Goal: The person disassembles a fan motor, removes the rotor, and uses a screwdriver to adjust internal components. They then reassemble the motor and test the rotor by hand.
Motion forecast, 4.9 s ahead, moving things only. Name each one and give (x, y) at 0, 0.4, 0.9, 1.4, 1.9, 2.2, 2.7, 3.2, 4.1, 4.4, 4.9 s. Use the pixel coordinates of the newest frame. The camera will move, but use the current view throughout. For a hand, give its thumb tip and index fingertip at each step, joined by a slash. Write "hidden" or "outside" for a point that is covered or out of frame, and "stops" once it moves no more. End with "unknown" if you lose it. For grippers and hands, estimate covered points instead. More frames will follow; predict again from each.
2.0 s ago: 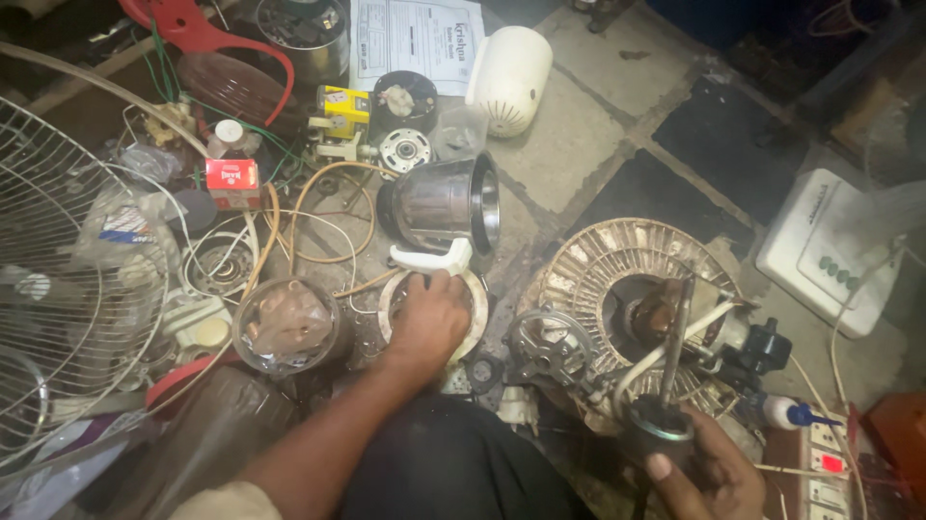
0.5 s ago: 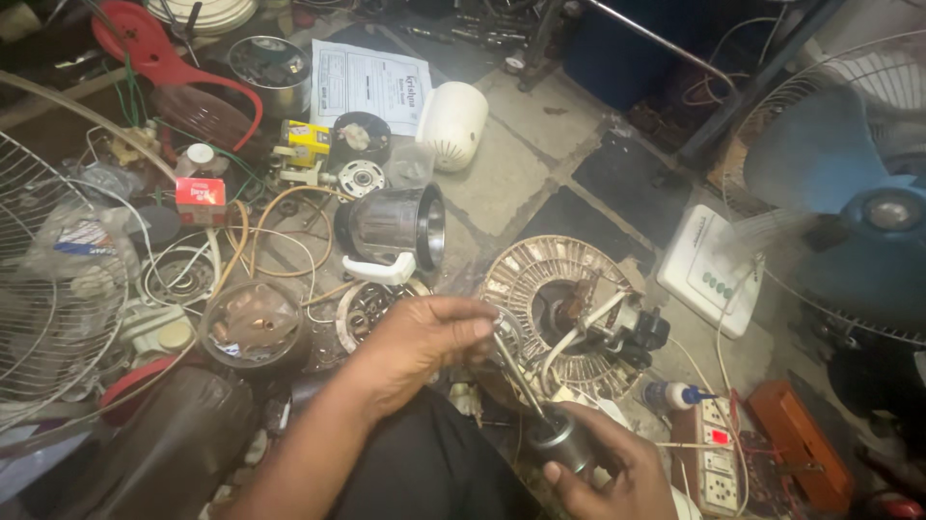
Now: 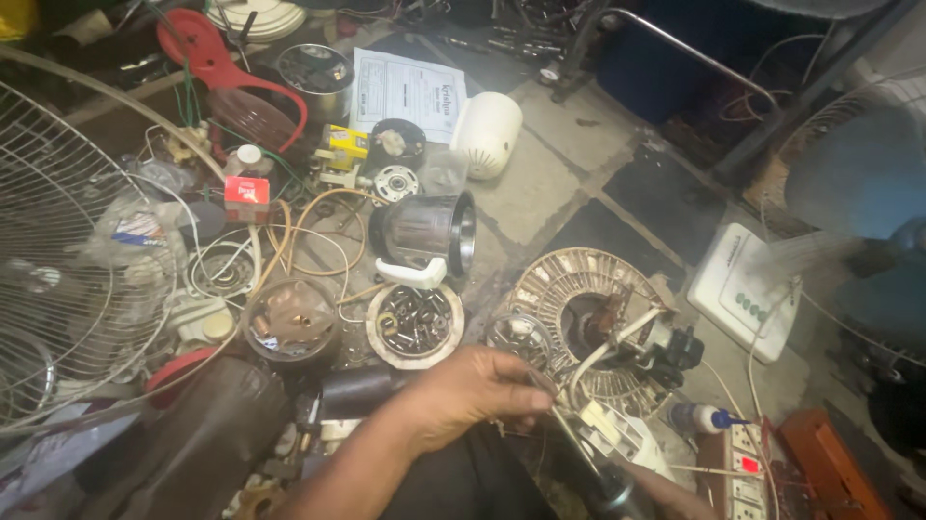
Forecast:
metal motor rotor with shaft: (613, 494) (597, 496) (572, 468) (554, 452) (537, 436) (546, 438) (549, 442) (555, 426) (615, 386) (614, 389) (612, 394)
left hand: (541, 399)/(550, 394) (545, 405)/(560, 397) (607, 498)/(604, 445) (582, 488)/(591, 430) (545, 457)/(571, 407) (538, 466)/(570, 406) (537, 465)/(576, 383) (538, 449)/(574, 356) (424, 323)/(425, 301) (433, 329)/(442, 313) (427, 294)/(421, 289)
right hand: (627, 510)/(605, 462) (599, 495)/(588, 451) (601, 509)/(612, 456) (704, 477)/(698, 432) (662, 473)/(660, 458) (681, 445)/(682, 456) (622, 466)/(622, 423) (577, 460)/(575, 392) (630, 411)/(630, 382) (632, 413)/(629, 388) (631, 414)/(627, 389)

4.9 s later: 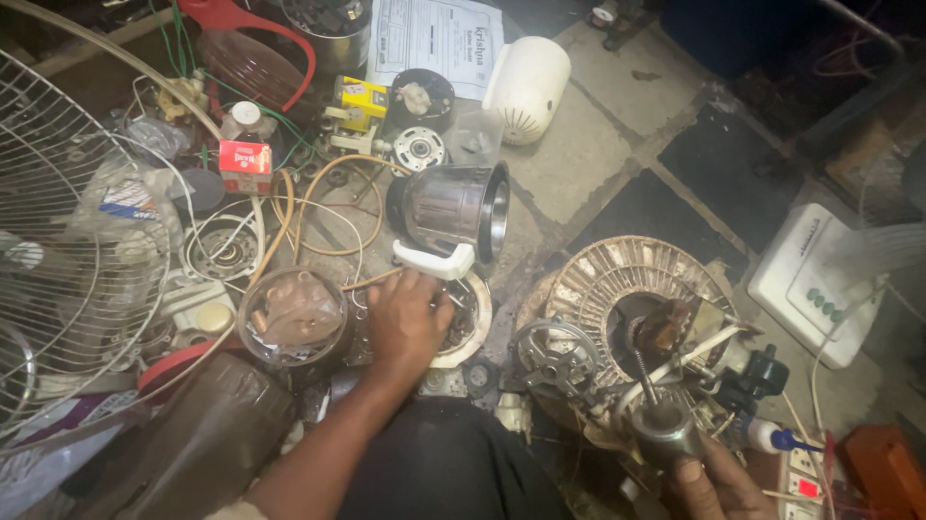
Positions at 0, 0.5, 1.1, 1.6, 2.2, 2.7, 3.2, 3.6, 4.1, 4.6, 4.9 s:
metal motor rotor with shaft: (664, 430) (664, 427) (660, 432) (657, 435) (663, 439) (663, 438) (655, 437) (650, 436) (596, 452) (593, 471) (519, 402)
left hand: (446, 300)/(439, 293) (463, 302)/(461, 309) (448, 311)/(451, 296) (474, 295)/(469, 291) (483, 301)/(475, 290) (457, 313)/(462, 307) (464, 314)/(463, 315) (463, 307)/(461, 307) (571, 438)/(576, 432) (575, 455)/(587, 441) (510, 389)/(520, 358)
right hand: (689, 462)/(682, 423) (684, 458)/(674, 421) (680, 464)/(679, 425) (677, 465)/(678, 427) (684, 463)/(680, 424) (682, 470)/(681, 427) (675, 470)/(676, 427) (668, 471)/(665, 428) (595, 481)/(581, 409) (612, 477)/(619, 462) (672, 508)/(690, 479)

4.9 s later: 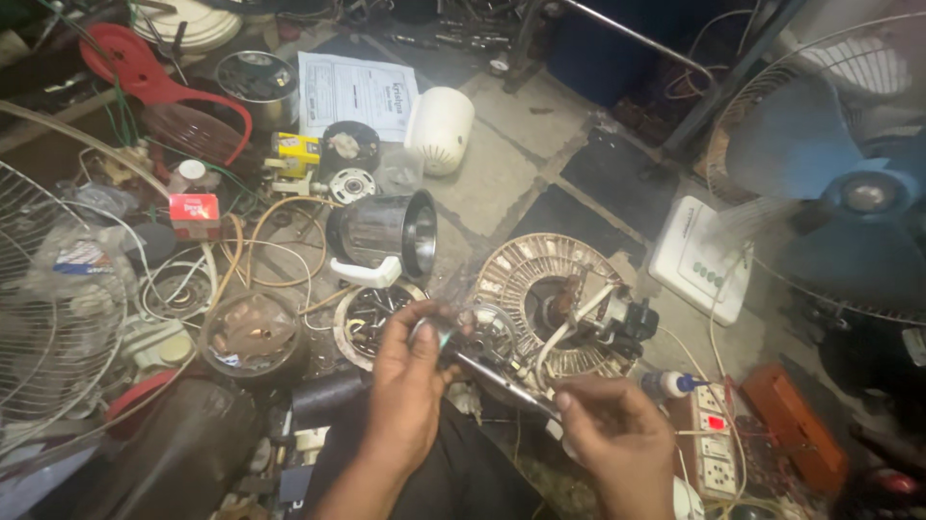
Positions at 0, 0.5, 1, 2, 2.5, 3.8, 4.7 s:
metal motor rotor with shaft: (438, 339) (434, 338) (456, 361) (595, 383) stops
left hand: (428, 326)/(436, 307) (419, 325)/(428, 305) (459, 363)/(459, 331) (382, 320)/(383, 309) (395, 304)/(391, 295) (396, 320)/(409, 312) (393, 328)/(405, 321)
right hand: (562, 400)/(573, 377) (545, 413)/(552, 388) (494, 401)/(498, 380) (599, 406)/(614, 367) (601, 398)/(613, 363) stops

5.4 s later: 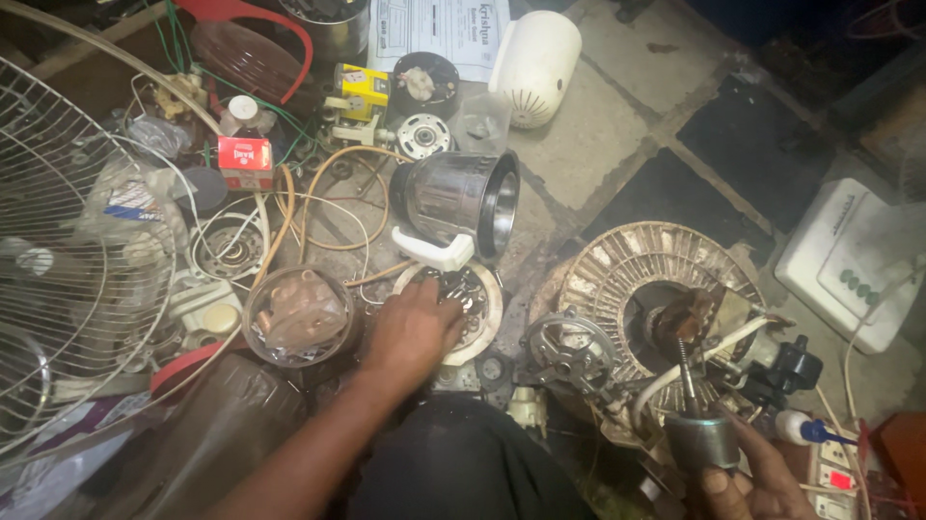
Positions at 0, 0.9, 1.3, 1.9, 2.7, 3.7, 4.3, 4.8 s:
left hand: (458, 327)/(450, 318) (474, 329)/(463, 313) (457, 323)/(452, 316) (435, 304)/(431, 300) (429, 297)/(434, 285) (435, 304)/(438, 288) (441, 339)/(463, 309) (423, 350)/(458, 316)
right hand: (712, 475)/(724, 422) (706, 476)/(721, 427) (708, 475)/(725, 426) (709, 472)/(724, 422) (709, 472)/(725, 422) (706, 475)/(720, 424) (708, 463)/(725, 419) (704, 444)/(718, 402)

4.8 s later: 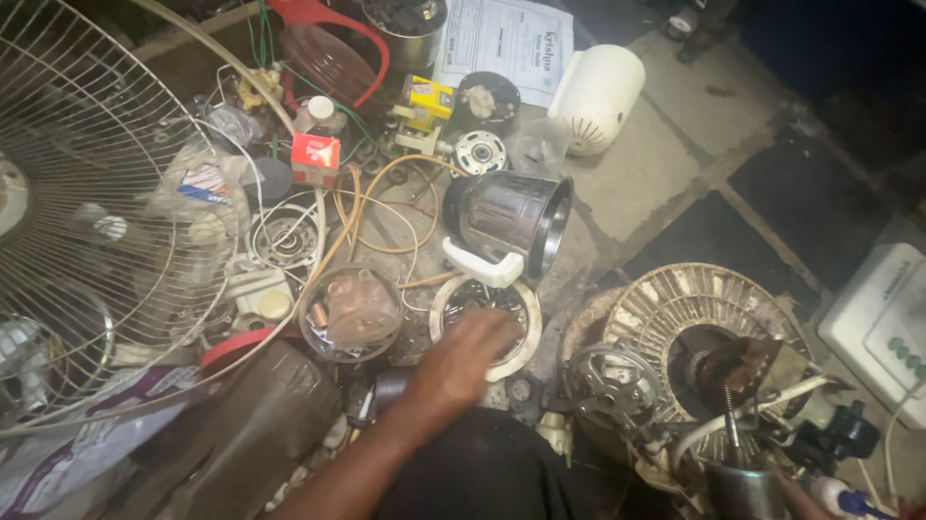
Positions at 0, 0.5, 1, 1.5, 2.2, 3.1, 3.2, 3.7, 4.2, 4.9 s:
white round container of screws: (486, 325) (486, 325) (486, 325) (486, 325) (486, 325) (479, 333) (481, 333) (470, 350) (472, 356) (479, 335)
left hand: (475, 358)/(514, 330) (421, 378)/(424, 382) (419, 354)/(422, 334) (414, 394)/(418, 385) (417, 358)/(414, 337) (447, 348)/(430, 337) (447, 352)/(430, 341) (456, 344)/(440, 310) (434, 372)/(406, 342) (442, 347)/(415, 308)
right hand: (741, 496)/(760, 455) (738, 497)/(751, 455) (734, 495)/(755, 470) (735, 490)/(752, 470) (731, 502)/(745, 461) (740, 502)/(756, 466) (739, 503)/(762, 466) (738, 507)/(760, 469) (737, 512)/(761, 476) outside/(762, 470)

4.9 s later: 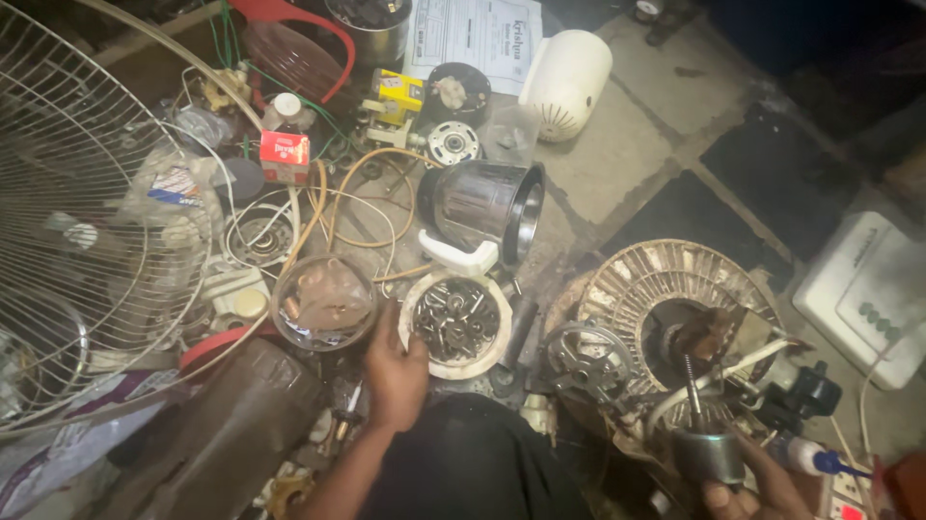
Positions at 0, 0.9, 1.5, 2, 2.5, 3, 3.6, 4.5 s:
metal motor rotor with shaft: (706, 454) (710, 460) (713, 465) (710, 463) (714, 470) (714, 466) (711, 466) (692, 475)
white round container of screws: (454, 322) (456, 336) (456, 344) stops
left hand: (416, 335)/(388, 299) (475, 372)/(478, 335) (469, 379)/(458, 324) (465, 340)/(445, 305) (443, 333)/(434, 322) (440, 299)/(447, 287) (443, 308)/(455, 293) (472, 318)/(467, 304)
right hand: (709, 486)/(731, 436) (721, 490)/(744, 445) (720, 493)/(745, 445) (716, 490)/(741, 443) (719, 497)/(747, 450) (719, 500)/(746, 454) (716, 496)/(739, 447) outside/(723, 448)

